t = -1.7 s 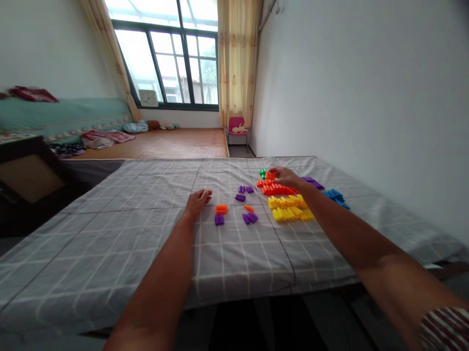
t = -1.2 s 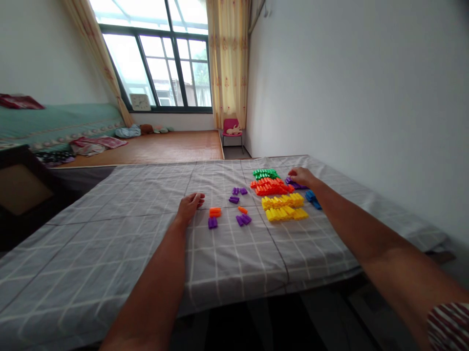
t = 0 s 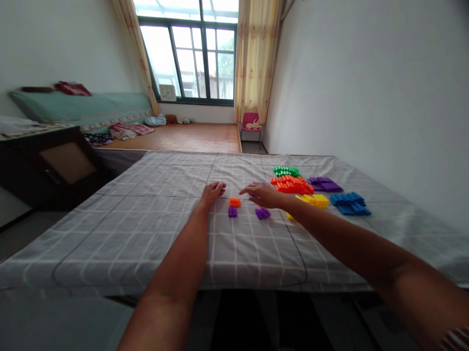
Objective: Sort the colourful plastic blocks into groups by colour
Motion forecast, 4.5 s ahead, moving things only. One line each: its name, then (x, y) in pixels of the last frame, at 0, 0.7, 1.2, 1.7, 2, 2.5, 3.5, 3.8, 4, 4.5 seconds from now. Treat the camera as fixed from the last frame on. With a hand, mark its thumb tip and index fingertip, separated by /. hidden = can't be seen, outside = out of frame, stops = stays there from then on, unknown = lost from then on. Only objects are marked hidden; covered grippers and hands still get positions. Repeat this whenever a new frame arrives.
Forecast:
orange double block: (234, 202) (242, 201) (278, 175) hidden hidden hidden hidden hidden hidden hidden
purple double block: (256, 184) (256, 184) (256, 184) (256, 184) (254, 183) (241, 199) stops
purple double block: (263, 185) (263, 185) (263, 185) (263, 185) (261, 186) (257, 189) (313, 178) hidden hidden hidden
purple double block: (256, 194) (256, 194) (256, 194) (256, 194) (256, 194) (256, 194) (256, 194) (256, 194) (255, 197) (324, 172)
right hand: (251, 199)/(241, 197) (239, 204)/(239, 201) (279, 179)/(272, 170) (276, 180)/(269, 176) (255, 187)/(253, 184) (259, 195)/(251, 190) (305, 178)/(306, 179) (256, 200)/(253, 197) (252, 204)/(249, 199) (314, 173)/(317, 174)

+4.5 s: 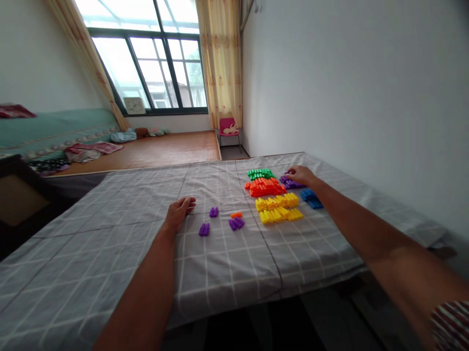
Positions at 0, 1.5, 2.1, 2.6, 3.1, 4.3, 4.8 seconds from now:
purple double block: (214, 212) (214, 212) (214, 212) (214, 212) (214, 215) (290, 173) hidden
purple double block: (239, 223) (235, 218) (304, 176) (304, 176) hidden hidden hidden
right hand: (281, 175)/(286, 174) (239, 223)/(231, 217) (308, 179)/(302, 173) (308, 179)/(300, 173) (219, 216)/(214, 213) (284, 178)/(287, 174) (224, 215)/(221, 211)

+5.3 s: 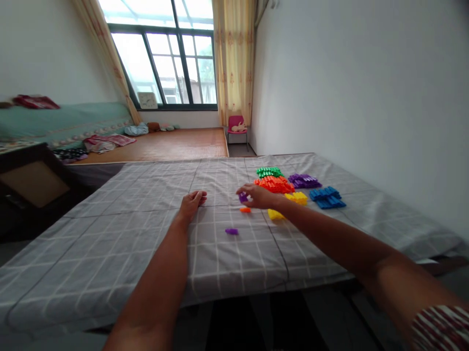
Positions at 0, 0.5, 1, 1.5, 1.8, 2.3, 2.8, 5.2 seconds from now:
purple single block: (232, 231) (232, 231) (232, 231) (229, 229) (263, 203) (301, 174) hidden hidden
purple double block: (243, 197) (308, 172) hidden hidden hidden hidden hidden hidden
right hand: (251, 197)/(244, 190) (306, 176)/(304, 170) (301, 170)/(296, 169) (231, 234)/(226, 231) (259, 187)/(255, 185) (299, 177)/(301, 176) (244, 213)/(241, 212) unknown

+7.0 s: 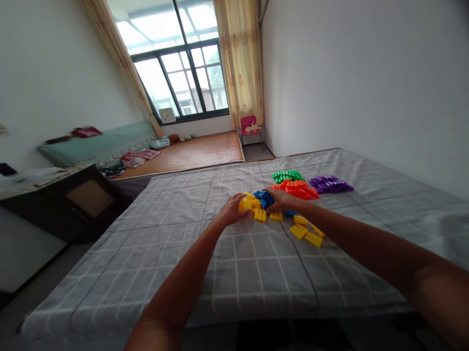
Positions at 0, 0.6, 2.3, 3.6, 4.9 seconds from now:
bunch of yellow blocks: (250, 204) (222, 205) (222, 214) (207, 216) (207, 216)
bunch of blue blocks: (265, 199) (225, 203) (223, 211) (210, 201) (210, 201)
bunch of orange blocks: (296, 190) (296, 190) (228, 200) (226, 192) (226, 192)
left hand: (249, 213)/(248, 196) (209, 202)/(211, 196) (210, 198)/(212, 187) (251, 216)/(255, 212) (305, 238)/(312, 231)
right hand: (267, 213)/(261, 193) (235, 193)/(233, 179) (225, 192)/(224, 182) (265, 206)/(257, 194) unknown

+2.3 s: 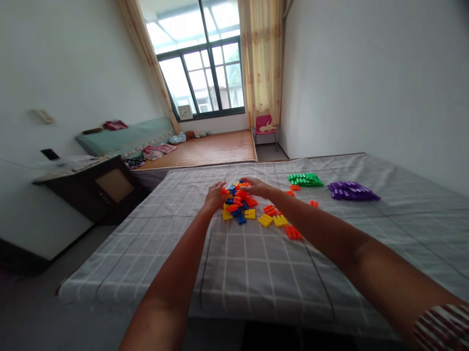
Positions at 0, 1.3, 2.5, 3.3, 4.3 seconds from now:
bunch of yellow blocks: (234, 211) (219, 211) stops
bunch of blue blocks: (236, 208) (223, 197) stops
bunch of purple blocks: (353, 191) (353, 191) hidden hidden (245, 201)
bunch of green blocks: (305, 179) (305, 179) (305, 179) (305, 179) (273, 189)
left hand: (223, 194)/(226, 183) (263, 216)/(268, 213) (322, 246)/(329, 239) (316, 240)/(321, 236) (280, 212)/(284, 208)
right hand: (239, 190)/(238, 179) (280, 208)/(272, 195) unknown

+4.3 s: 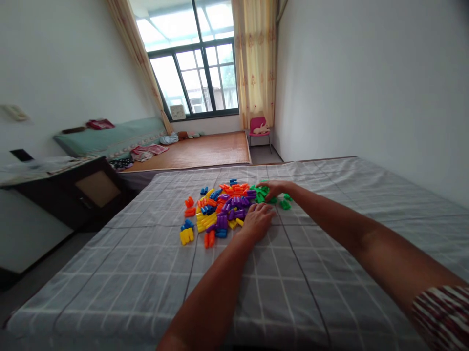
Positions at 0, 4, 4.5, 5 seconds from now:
left hand: (272, 220)/(277, 215) (196, 190)/(198, 189) unknown
right hand: (269, 202)/(258, 189) (269, 204)/(268, 196) (274, 210)/(271, 201) (282, 212)/(278, 204)

